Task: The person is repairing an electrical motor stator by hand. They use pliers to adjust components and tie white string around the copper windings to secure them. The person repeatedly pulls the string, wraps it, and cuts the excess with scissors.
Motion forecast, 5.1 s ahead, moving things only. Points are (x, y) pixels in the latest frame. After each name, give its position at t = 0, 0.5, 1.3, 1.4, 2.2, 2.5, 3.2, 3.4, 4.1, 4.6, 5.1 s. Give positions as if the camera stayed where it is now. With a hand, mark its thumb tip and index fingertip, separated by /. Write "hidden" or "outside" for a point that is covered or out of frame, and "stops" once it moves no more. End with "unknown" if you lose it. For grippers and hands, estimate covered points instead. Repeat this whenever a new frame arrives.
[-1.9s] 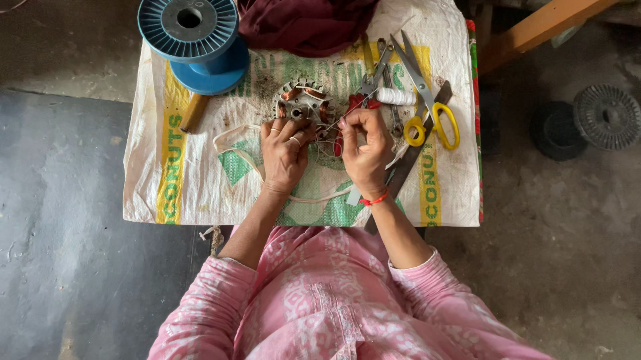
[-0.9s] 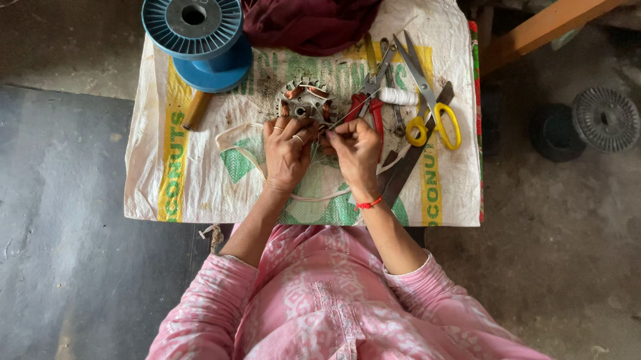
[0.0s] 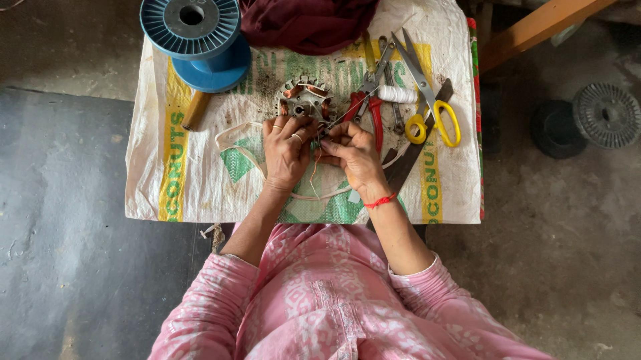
white binding string: (317, 162) (318, 153) (340, 131) (335, 130) (363, 125) (341, 132) (326, 138) (326, 138) (318, 139) (318, 132) (319, 133)
right hand: (327, 142)/(332, 134) (327, 140)/(333, 135) (363, 112)/(369, 112) (353, 113)/(359, 114) (415, 94)/(422, 98) (372, 116)/(378, 117) (338, 122)/(343, 120) (336, 124)/(341, 122) (323, 136)/(324, 132) (314, 143)/(315, 138) (312, 148)/(315, 141)

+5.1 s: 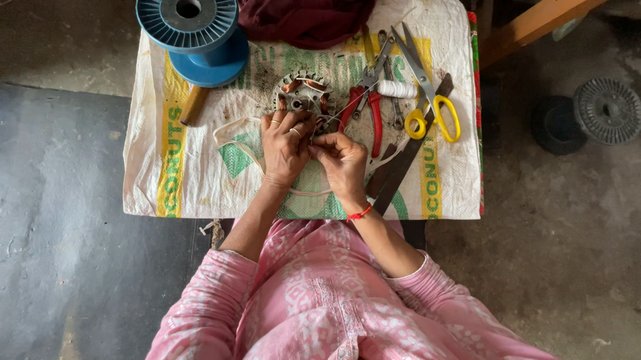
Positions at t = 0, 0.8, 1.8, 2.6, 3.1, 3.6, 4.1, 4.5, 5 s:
white binding string: (319, 132) (322, 128) (412, 119) (387, 161) (366, 156) (370, 157) (372, 144) (399, 142) (356, 135)
right hand: (312, 147)/(315, 140) (315, 148)/(310, 137) (537, 133)/(555, 138) (607, 95)/(606, 95) (389, 126)/(387, 117) (396, 181)/(403, 171) (415, 165)/(424, 166) (502, 166)/(512, 168) (369, 130)/(374, 121)

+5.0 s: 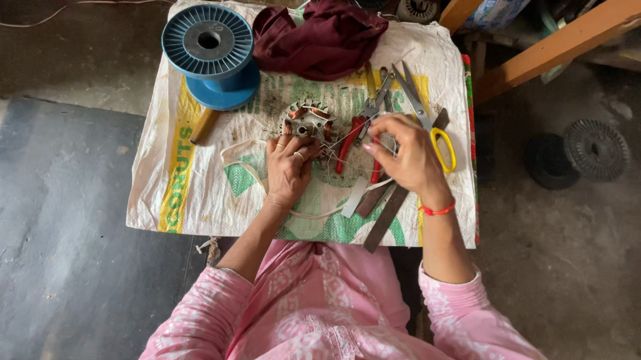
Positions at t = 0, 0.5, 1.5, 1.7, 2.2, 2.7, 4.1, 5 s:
white binding string: (356, 152) (331, 148) (357, 182) (367, 188) (336, 152) (334, 150) (334, 145) (339, 144)
left hand: (313, 154)/(319, 143) (312, 152)/(318, 141) (314, 151)/(319, 138) (312, 152)/(319, 139) (312, 147)/(314, 126) (314, 149)/(317, 138) stops
right hand: (368, 148)/(373, 140) (330, 150)/(333, 148) (385, 214)/(386, 193) (342, 153)/(353, 145) (333, 154)/(336, 156) (332, 154)/(333, 154) (337, 139)/(338, 146) (337, 146)/(333, 135)

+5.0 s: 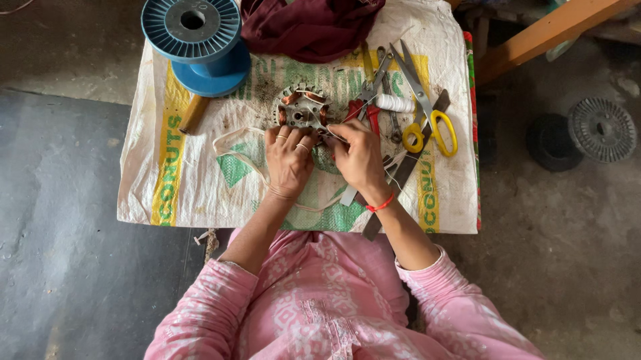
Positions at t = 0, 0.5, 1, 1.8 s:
right hand: (334, 139)/(330, 128) (327, 134)/(333, 138) (332, 142)/(332, 145) (325, 135)/(334, 137)

